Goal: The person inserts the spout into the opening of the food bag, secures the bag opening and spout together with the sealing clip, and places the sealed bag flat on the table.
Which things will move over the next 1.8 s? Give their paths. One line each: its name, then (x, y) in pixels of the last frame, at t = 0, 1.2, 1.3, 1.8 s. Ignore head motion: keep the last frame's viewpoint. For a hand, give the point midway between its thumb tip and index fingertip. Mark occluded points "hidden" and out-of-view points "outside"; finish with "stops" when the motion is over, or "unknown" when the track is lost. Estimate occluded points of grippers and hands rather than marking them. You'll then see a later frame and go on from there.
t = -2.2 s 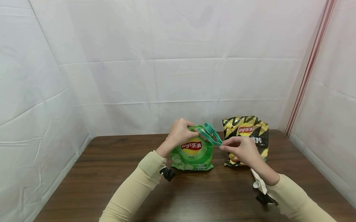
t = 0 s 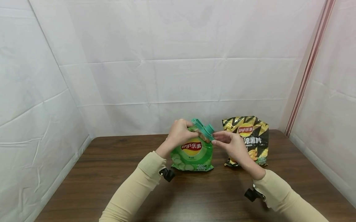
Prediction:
left hand: (187, 131) (195, 121) stops

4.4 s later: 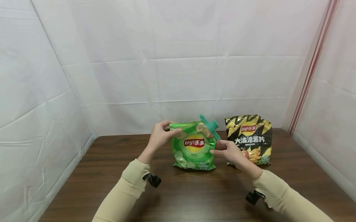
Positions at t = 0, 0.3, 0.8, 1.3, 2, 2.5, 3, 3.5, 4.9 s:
green chip bag: (194, 146) (194, 145) (194, 145) (192, 146) (184, 151) (180, 153) stops
teal sealing clip: (210, 128) (210, 126) (211, 126) (206, 126) (196, 133) (193, 136) stops
teal spout: (214, 125) (214, 124) (215, 124) (210, 123) (199, 132) (196, 135) (194, 135) stops
left hand: (177, 127) (178, 133) (176, 143) (175, 152) (166, 152) (163, 151) (162, 150) (162, 151) (181, 145)
right hand: (206, 145) (206, 147) (206, 147) (203, 150) (196, 151) (192, 153) (191, 152) (191, 153) (214, 150)

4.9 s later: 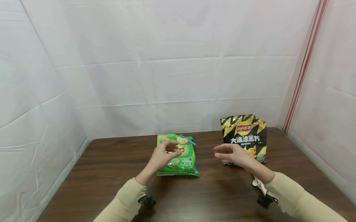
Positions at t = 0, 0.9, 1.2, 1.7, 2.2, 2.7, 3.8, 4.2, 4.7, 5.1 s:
white sealing clip: (261, 186) (261, 186) (261, 186) (261, 186) (258, 183) (259, 184) (260, 184) (261, 184) (261, 179) (257, 173)
white spout: (256, 183) (256, 183) (256, 183) (256, 183) (261, 181) (260, 183) (261, 183) (262, 182) (262, 178) (258, 172)
left hand: (177, 146) (201, 149) (206, 152) (210, 156) (210, 158) (210, 158) (208, 156) stops
right hand: (210, 150) (233, 156) (242, 159) (253, 166) (255, 172) (254, 175) (253, 177) (253, 177) (252, 173) (248, 167)

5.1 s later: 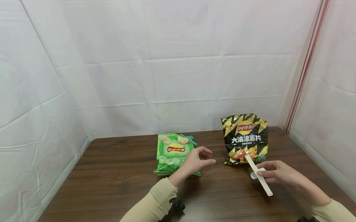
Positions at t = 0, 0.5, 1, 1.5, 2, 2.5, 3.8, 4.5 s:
white sealing clip: (259, 175) (252, 168) (243, 164) (237, 166) (234, 164) (230, 158) (229, 165) (229, 167)
white spout: (259, 173) (253, 165) (243, 162) (237, 163) (235, 160) (233, 155) (234, 161) (234, 163)
left hand: (209, 155) (210, 152) (214, 148) (216, 151) (213, 151) (209, 150) (209, 156) (210, 157)
right hand: (249, 167) (243, 161) (233, 158) (228, 161) (226, 153) (228, 148) (226, 158) (226, 159)

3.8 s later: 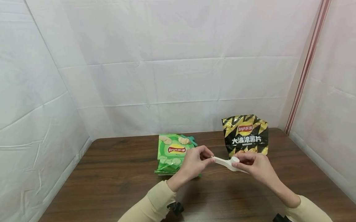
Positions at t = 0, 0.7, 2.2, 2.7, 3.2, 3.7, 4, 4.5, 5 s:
white sealing clip: (230, 165) (230, 167) (233, 183) (235, 186) (238, 188) (239, 189) (239, 190) stops
white spout: (235, 162) (234, 163) (235, 174) (240, 171) (243, 167) (244, 166) (246, 165) (248, 164) (250, 161)
left hand: (209, 156) (210, 157) (213, 175) (216, 180) (217, 183) (217, 189) (217, 192) (217, 189) (216, 164)
right hand: (226, 158) (226, 159) (226, 169) (233, 164) (236, 161) (238, 160) (239, 159) (241, 157) (245, 154)

